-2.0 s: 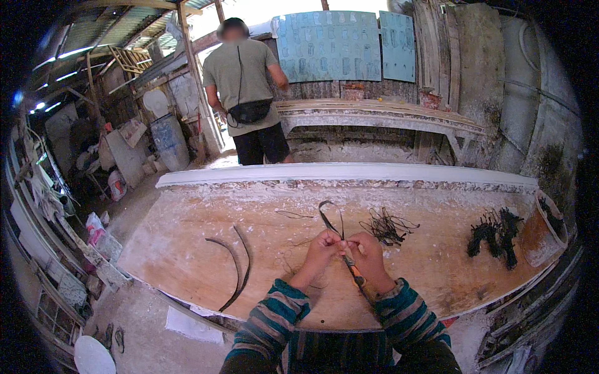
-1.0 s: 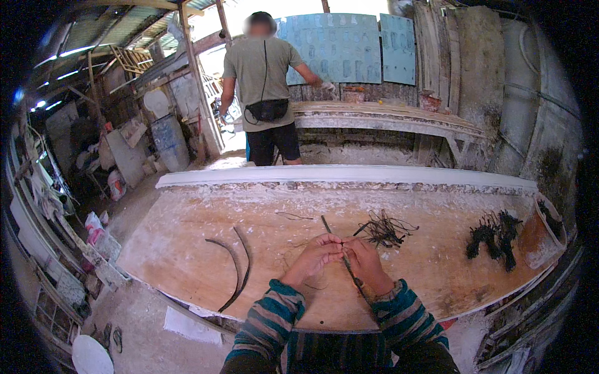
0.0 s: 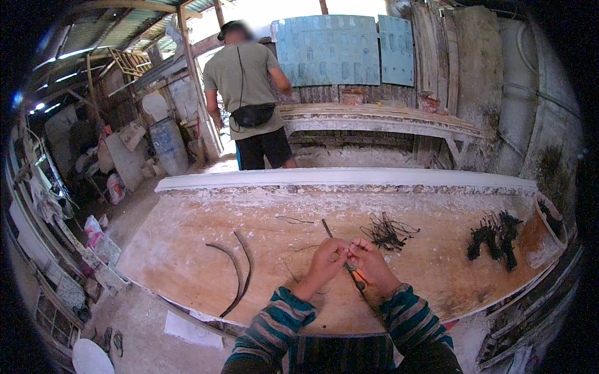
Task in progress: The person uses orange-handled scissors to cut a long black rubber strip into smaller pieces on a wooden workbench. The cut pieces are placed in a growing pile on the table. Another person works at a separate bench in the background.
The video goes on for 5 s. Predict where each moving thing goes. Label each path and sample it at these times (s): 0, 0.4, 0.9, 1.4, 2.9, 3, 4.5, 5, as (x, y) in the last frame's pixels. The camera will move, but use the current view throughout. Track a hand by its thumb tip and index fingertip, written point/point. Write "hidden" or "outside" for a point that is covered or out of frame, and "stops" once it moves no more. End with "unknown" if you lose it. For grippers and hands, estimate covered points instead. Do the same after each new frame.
left hand: (346, 253)/(347, 247) (349, 253)/(351, 248) (343, 247)/(343, 244) (344, 252)/(345, 244) (343, 251)/(344, 247) (343, 252)/(344, 248) (339, 245)/(340, 237) (328, 240)/(329, 241)
right hand: (352, 246)/(351, 247) (356, 246)/(355, 245) (351, 247)/(349, 247) (351, 250)/(350, 250) (350, 251)/(351, 249) (350, 251)/(351, 248) (365, 234)/(360, 233) (358, 246)/(353, 243)

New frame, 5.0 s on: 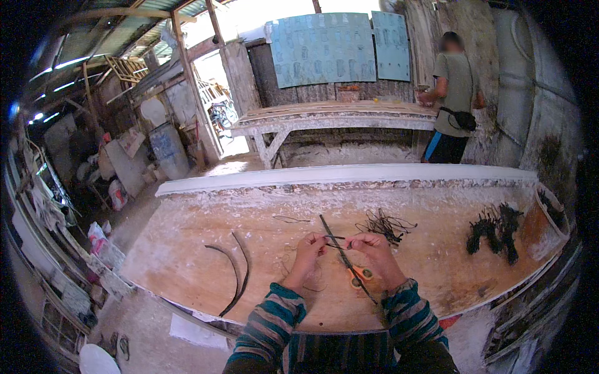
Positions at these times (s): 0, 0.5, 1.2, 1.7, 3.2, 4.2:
thin black rubber strip: (336, 242) (365, 247) (321, 247) (346, 242) (338, 247) (336, 239)
left hand: (325, 238)/(326, 239) (356, 268)/(355, 266) (314, 233)/(315, 229) (337, 248)/(337, 248) (330, 243)/(330, 240) (322, 234)/(320, 235)
right hand: (353, 243)/(348, 240) (372, 229)/(374, 223) (336, 265)/(332, 262) (353, 244)/(357, 242) (342, 258)/(342, 256) (351, 247)/(353, 245)

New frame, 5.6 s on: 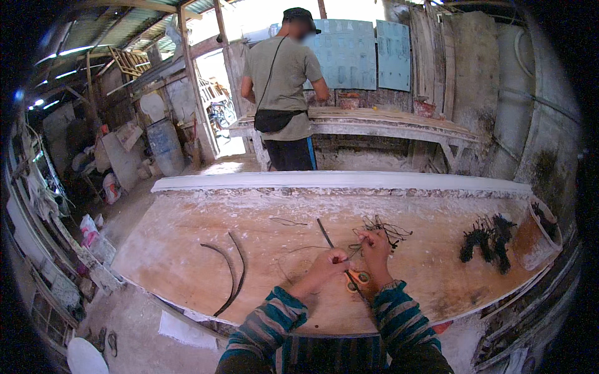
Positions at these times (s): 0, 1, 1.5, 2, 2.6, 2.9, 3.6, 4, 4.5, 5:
thin black rubber strip: (355, 251) (324, 256) (355, 252) (354, 254) (312, 255) (317, 261) (360, 254) (350, 252) (332, 243) (316, 245)
left hand: (349, 263)/(343, 266) (320, 243)/(319, 245) (348, 267)/(346, 268) (355, 267)/(351, 271) (306, 235)/(302, 239) (313, 240)/(313, 241) (357, 272)/(352, 274) (352, 263)/(342, 269) (315, 237)/(316, 238) (304, 232)/(303, 238)
right hand: (365, 240)/(365, 235) (327, 273)/(330, 271) (362, 242)/(366, 242) (363, 237)/(362, 233) (323, 273)/(321, 271) (323, 279)/(321, 274) (367, 238)/(367, 237) (363, 235)/(362, 233) (351, 244)/(353, 244) (331, 264)/(333, 263)

